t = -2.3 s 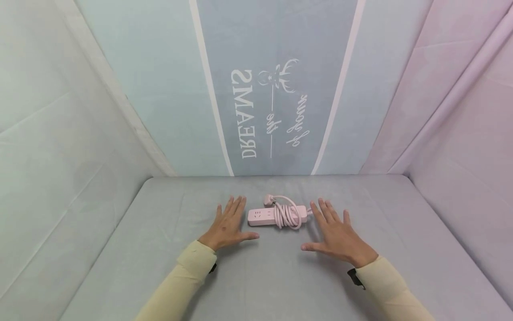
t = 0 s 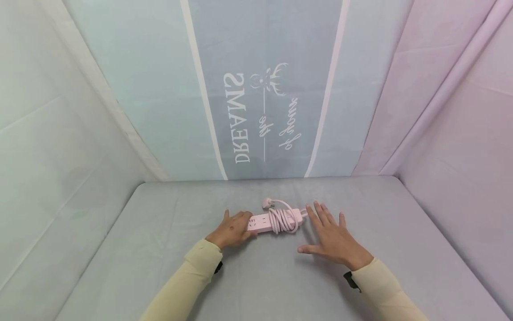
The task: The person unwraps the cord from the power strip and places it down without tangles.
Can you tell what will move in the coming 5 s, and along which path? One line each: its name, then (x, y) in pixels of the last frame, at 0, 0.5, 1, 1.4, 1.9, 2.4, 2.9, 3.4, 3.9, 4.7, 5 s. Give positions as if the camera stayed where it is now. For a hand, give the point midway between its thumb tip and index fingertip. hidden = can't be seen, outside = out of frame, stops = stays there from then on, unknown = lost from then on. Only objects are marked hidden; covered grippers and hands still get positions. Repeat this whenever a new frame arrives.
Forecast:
pink power strip with cord: (274, 221) (274, 220) (273, 221) (272, 216) (270, 212) (265, 215) (264, 221) (264, 217) (262, 220) stops
left hand: (258, 227) (260, 226) (258, 224) (256, 220) (254, 218) (248, 221) (246, 225) stops

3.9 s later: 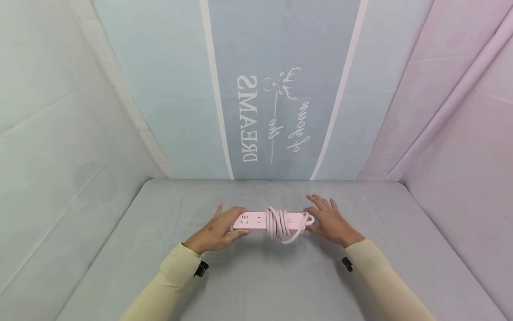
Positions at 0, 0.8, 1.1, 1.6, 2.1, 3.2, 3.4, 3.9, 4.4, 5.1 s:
pink power strip with cord: (269, 220) (267, 222) (268, 220) (265, 213) (266, 209) (265, 208) (265, 208) (266, 206) (266, 206) (266, 214)
left hand: (252, 225) (250, 227) (251, 225) (249, 218) (249, 215) (248, 212) (248, 212) (249, 210) (249, 210) (249, 217)
right hand: (308, 223) (320, 218) (325, 216) (329, 219) (332, 232) (327, 255) (326, 257) (326, 259) (325, 260) (323, 254)

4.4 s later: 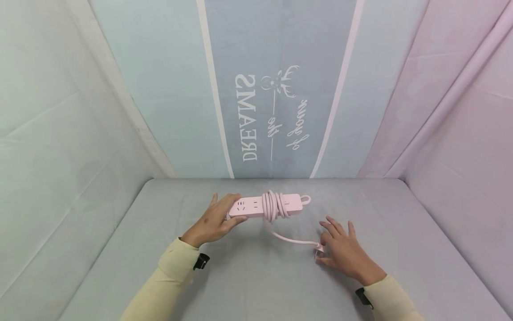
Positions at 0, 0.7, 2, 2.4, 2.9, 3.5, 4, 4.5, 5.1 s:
pink power strip with cord: (266, 205) (266, 213) (271, 208) (273, 208) (274, 208) (275, 211) (273, 215) (274, 213) (273, 218)
left hand: (249, 210) (249, 217) (253, 212) (256, 213) (255, 213) (251, 220) (255, 211) (269, 208) (270, 213)
right hand: (326, 258) (324, 252) (304, 211) (302, 212) (301, 214) (302, 217) (301, 220) (303, 217) (301, 223)

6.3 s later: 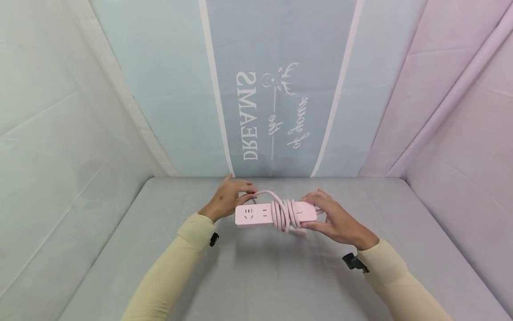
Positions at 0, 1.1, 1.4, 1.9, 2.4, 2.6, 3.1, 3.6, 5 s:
pink power strip with cord: (276, 213) (280, 220) (278, 220) (278, 212) (279, 208) (279, 209) (280, 213) (281, 208) (282, 197)
left hand: (260, 197) (253, 203) (250, 205) (247, 200) (246, 200) (245, 202) (244, 210) (241, 212) (243, 216)
right hand: (304, 217) (307, 226) (305, 227) (306, 218) (306, 215) (306, 216) (307, 220) (307, 216) (309, 206)

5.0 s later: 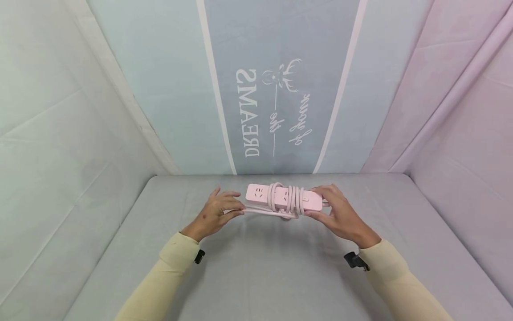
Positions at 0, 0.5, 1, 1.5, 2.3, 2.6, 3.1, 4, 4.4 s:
left hand: (246, 215) (246, 218) (248, 221) (249, 220) (250, 218) (248, 216) (251, 210) (251, 204) (250, 202)
right hand: (311, 205) (312, 206) (313, 206) (314, 206) (317, 212) (315, 213) (320, 206) stops

